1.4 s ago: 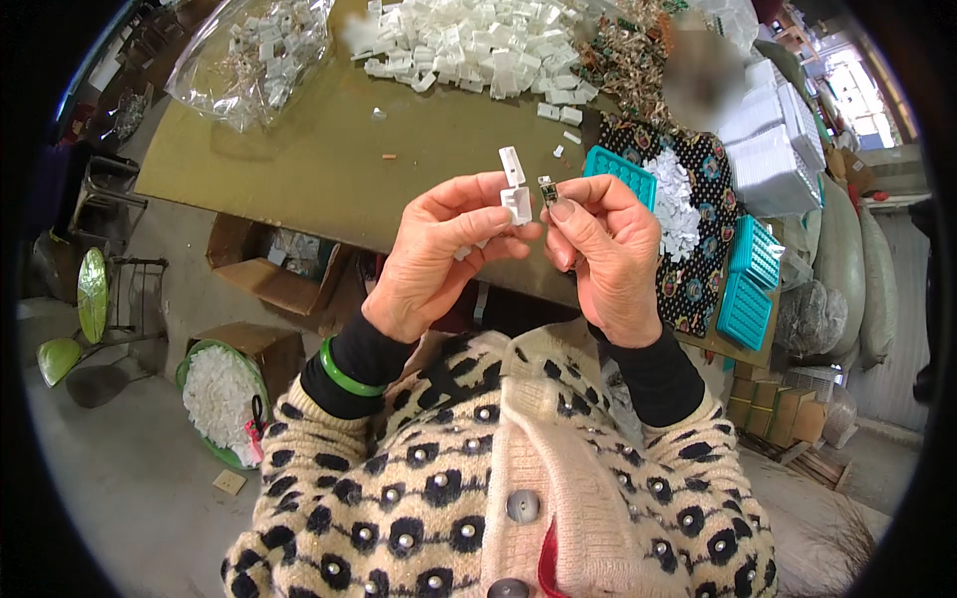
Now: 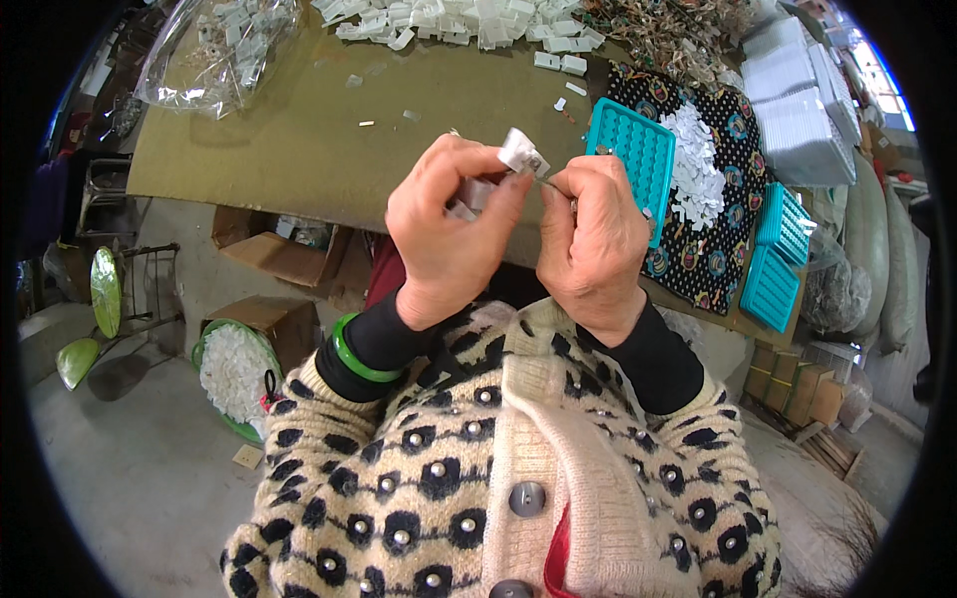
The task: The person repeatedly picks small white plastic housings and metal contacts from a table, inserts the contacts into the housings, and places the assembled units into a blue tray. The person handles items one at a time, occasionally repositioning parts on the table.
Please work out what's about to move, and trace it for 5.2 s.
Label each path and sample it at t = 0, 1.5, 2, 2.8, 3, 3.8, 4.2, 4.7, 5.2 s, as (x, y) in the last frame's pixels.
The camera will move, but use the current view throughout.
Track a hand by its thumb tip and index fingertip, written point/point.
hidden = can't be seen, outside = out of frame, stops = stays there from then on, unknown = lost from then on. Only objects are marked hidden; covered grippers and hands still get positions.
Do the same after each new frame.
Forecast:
white hinged plastic housing: (522, 154) (472, 148) (468, 145) (526, 190) (523, 185) (539, 164) (542, 171) (523, 185) (564, 153)
small circuit board with LED wire: (550, 182) (529, 193) (520, 198) (518, 203) (520, 197) (537, 185) (539, 190) (525, 213) (564, 180)
small white closed plastic housing: (471, 197) hidden hidden (490, 200) (493, 194) (485, 193) (486, 198) (481, 201) (507, 201)
button cell battery: hidden hidden hidden hidden (600, 151) (542, 181) (543, 188) (554, 180) (565, 171)
left hand: (515, 174)/(503, 158) (472, 165)/(470, 139) (460, 162)/(473, 137) (524, 207)/(526, 188) (528, 206)/(529, 189) (534, 197)/(532, 163) (537, 202)/(534, 169) (521, 201)/(514, 192) (548, 172)/(559, 146)
right hand: (555, 182)/(561, 181) (512, 180)/(520, 188) (527, 206)/(527, 198) (626, 150)/(627, 149) (615, 150)/(613, 143) (558, 193)/(559, 178) (564, 196)/(553, 171) (610, 186)/(608, 159) (621, 171)/(619, 164)

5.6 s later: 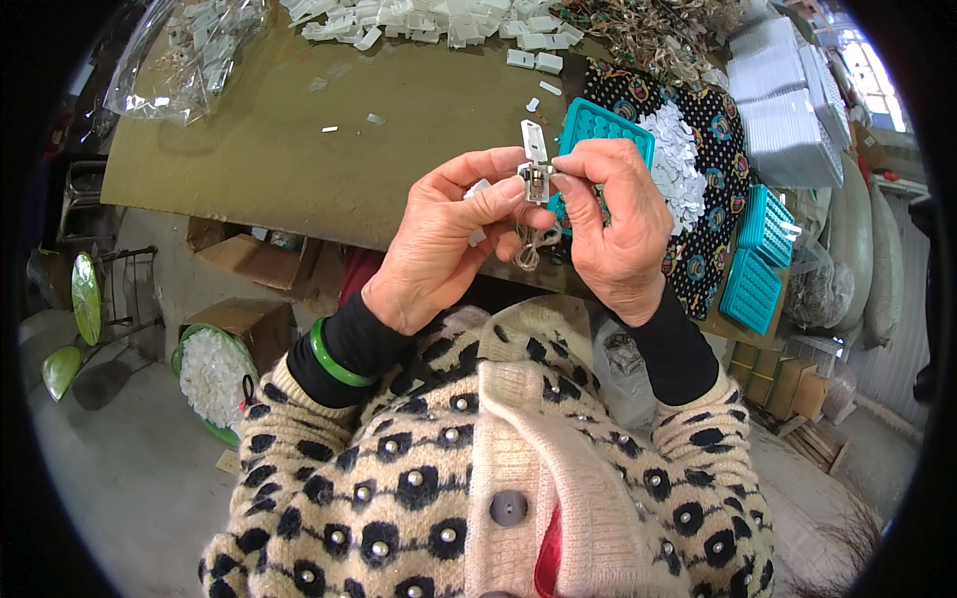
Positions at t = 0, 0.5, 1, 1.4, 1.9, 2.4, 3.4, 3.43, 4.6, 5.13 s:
white hinged plastic housing: (535, 160) (522, 174) (514, 182) (520, 193) (520, 201) (518, 224) (503, 208) (503, 209) (525, 233) (546, 239)
small circuit board with LED wire: (534, 191) (516, 211) (508, 213) (512, 214) (515, 223) (502, 264) (519, 243) (519, 243) (536, 247) (560, 269)
small white closed plastic housing: (477, 196) (461, 202) (451, 211) (455, 210) (471, 227) (468, 226) (463, 225) (462, 225) (482, 226) (495, 245)
button cell battery: (535, 181) (529, 191) (521, 203) (515, 212) hidden hidden hidden hidden hidden hidden
button cell battery: (550, 169) (521, 193) (518, 196) (516, 198) hidden hidden hidden hidden hidden hidden
thin small plastic tab: hidden hidden hidden hidden hidden hidden hidden hidden (679, 252) (616, 242)
left hand: (512, 179)/(528, 160) (501, 195)/(514, 180) (495, 207)/(505, 190) (492, 201)/(509, 182) (493, 186)/(506, 180) (506, 196)/(503, 216) (483, 203)/(494, 186) (485, 204)/(495, 187) (515, 230)/(522, 208) (528, 231)/(542, 211)
right hand: (559, 177)/(568, 164) (530, 203)/(538, 186) (517, 190)/(509, 129) (543, 179)/(538, 160) (507, 221)/(512, 174) (509, 226)/(521, 190) (694, 253)/(697, 245) (692, 252)/(695, 243) (686, 256)/(690, 258) (628, 246)/(636, 242)

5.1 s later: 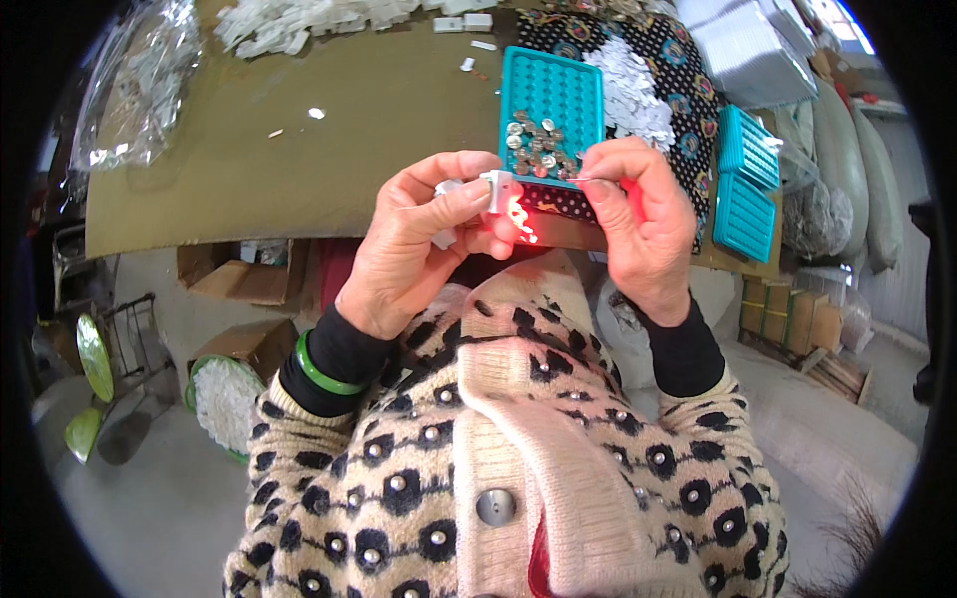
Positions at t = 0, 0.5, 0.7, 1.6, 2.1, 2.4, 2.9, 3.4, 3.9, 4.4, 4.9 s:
white hinged plastic housing: (498, 190) (481, 184) (475, 186) (480, 185) (477, 196) (140, 65) hidden hidden hidden hidden hidden
small circuit board with LED wire: (519, 218) (501, 212) (497, 215) (498, 214) hidden hidden hidden hidden hidden hidden hidden
small white closed plastic housing: (446, 206) (428, 210) (425, 211) (426, 212) (434, 198) hidden hidden hidden hidden hidden hidden
thin small plastic tab: (576, 179) (502, 176) (487, 178) (494, 178) hidden hidden hidden hidden hidden hidden hidden
left hand: (475, 185)/(489, 163) (456, 180)/(476, 155) (453, 178)/(472, 161) (456, 175)/(473, 160) (485, 184)/(475, 174) (181, 30)/(162, 34) (218, 114)/(226, 123) unknown
right hand: (590, 181)/(598, 176) (510, 176)/(517, 168) (498, 176)/(507, 170) (502, 180)/(509, 176) (527, 199)/(524, 192) (581, 179)/(586, 171) (582, 65)/(589, 68) unknown

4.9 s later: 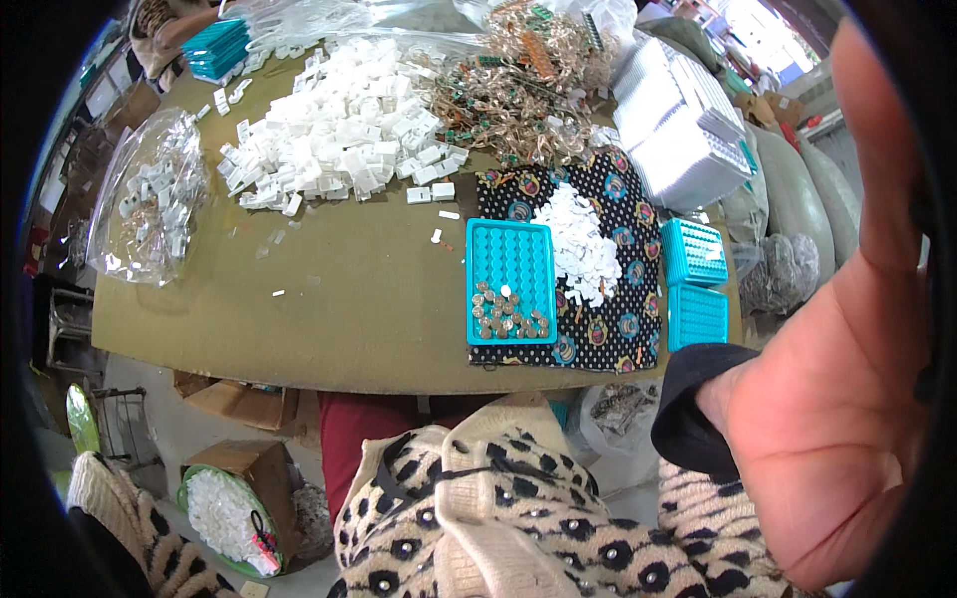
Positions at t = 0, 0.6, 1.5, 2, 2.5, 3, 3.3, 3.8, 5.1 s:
tiny circuit board scrap: hidden hidden (547, 130) (501, 222) (437, 356) (377, 365) hidden hidden hidden
white hinged plastic housing: (431, 193) (431, 193) (431, 193) (431, 193) (431, 193) (431, 193) (431, 193) (428, 194) (413, 332)
left hand: (402, 307)/(389, 186) (324, 333)/(315, 184) (374, 313)/(399, 304) (432, 310)/(437, 291) (421, 355)/(433, 345) (369, 380)/(374, 359) (315, 408)/(318, 399) (300, 408)/(308, 415) (416, 344)/(407, 320)
right hand: (818, 459)/(841, 398) (868, 312)/(870, 169) (554, 123)/(545, 123) (474, 274)/(464, 246) (442, 363)/(423, 340) (388, 371)/(375, 352) (417, 398)/(405, 386) (454, 206)/(456, 199) (449, 300)/(450, 292)

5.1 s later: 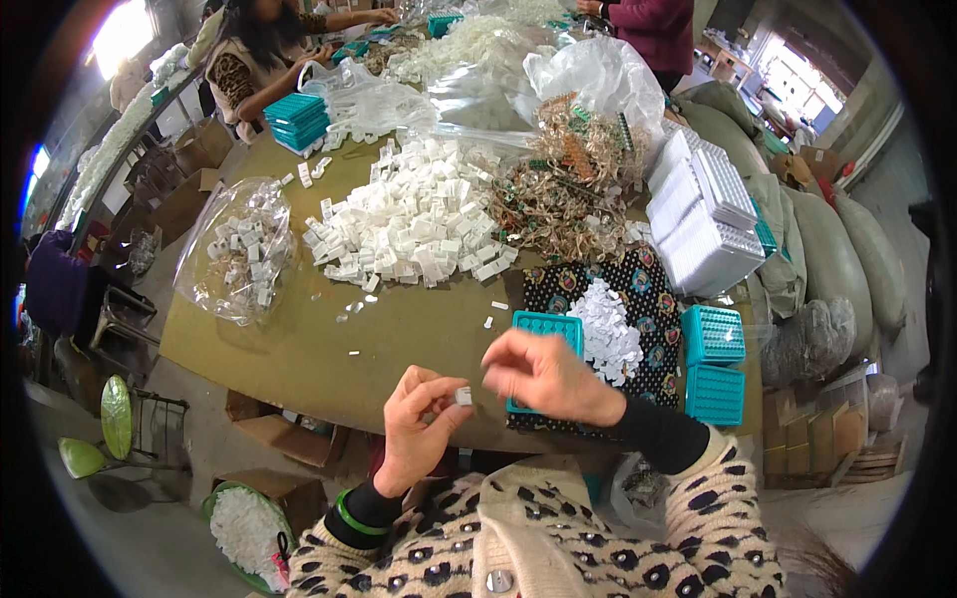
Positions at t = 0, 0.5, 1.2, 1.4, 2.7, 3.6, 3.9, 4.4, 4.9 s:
white hinged plastic housing: (464, 396) (436, 369) (445, 384) (444, 385) (413, 354) (410, 390) (421, 403) (416, 410) (410, 419)
small circuit board with LED wire: hidden hidden (562, 207) (572, 198) (483, 279) (464, 370) (476, 376) (464, 397) (447, 419)
left hand: (465, 406)/(459, 386) (435, 388)/(432, 379) (452, 400)/(441, 377) (454, 401)/(439, 380) (450, 349)/(438, 322) (451, 379)/(447, 372) (454, 389)/(453, 389) (447, 406)/(453, 406) (424, 418)/(436, 426)
right hand: (494, 374)/(495, 367) (538, 214)/(541, 210) (566, 197)/(572, 202) (577, 184)/(578, 189) (514, 259)/(509, 259) (485, 372)/(478, 359) (480, 385)/(488, 370) (477, 405)/(475, 394) (470, 421)/(459, 416)

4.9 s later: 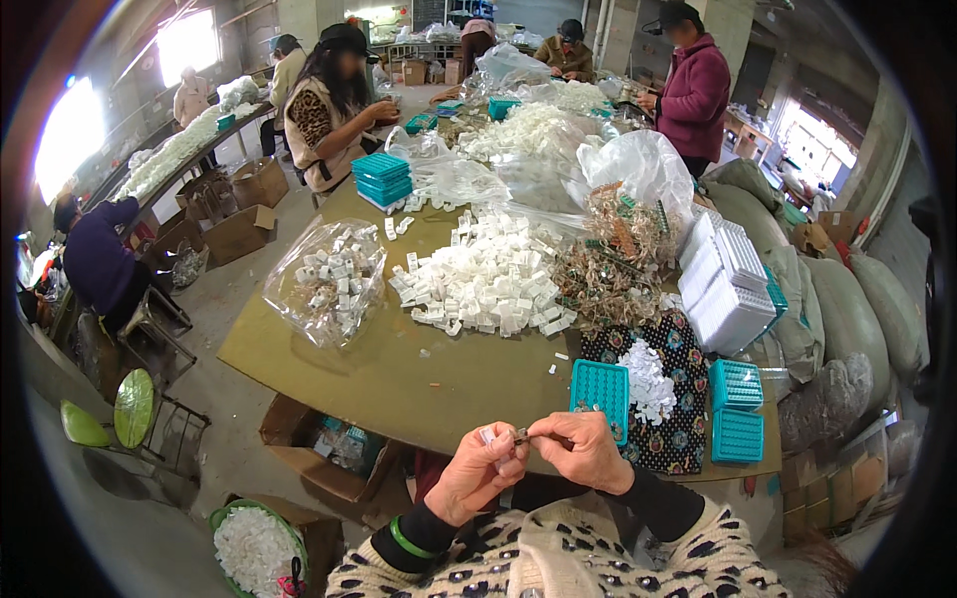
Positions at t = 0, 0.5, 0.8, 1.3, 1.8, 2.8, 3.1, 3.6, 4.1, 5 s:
white hinged plastic housing: (489, 437) (488, 434) (496, 426) (527, 423) (512, 425) (484, 429) (509, 427) (548, 439) (560, 431) (526, 401)
small circuit board with LED wire: (522, 437) (529, 432) (532, 424) (556, 419) (557, 417) (521, 423) (534, 426) (559, 424) (569, 431) (545, 407)
left hand: (504, 434)/(511, 443) (511, 436)/(512, 442) (518, 422)/(519, 430) (540, 419)/(544, 421) (556, 434)/(562, 437) (510, 424)/(522, 421) (523, 429)/(538, 425) (553, 439)/(558, 425) (564, 438)/(569, 424) (524, 428)/(526, 400)
right hand: (541, 440)/(532, 434) (554, 439)/(556, 444) (558, 433)/(557, 422) (564, 426)/(565, 417) (570, 417)/(564, 411) (530, 433)/(519, 420) (543, 434)/(538, 428) (565, 426)/(567, 423) (574, 429)/(577, 428) (558, 415)/(558, 408)

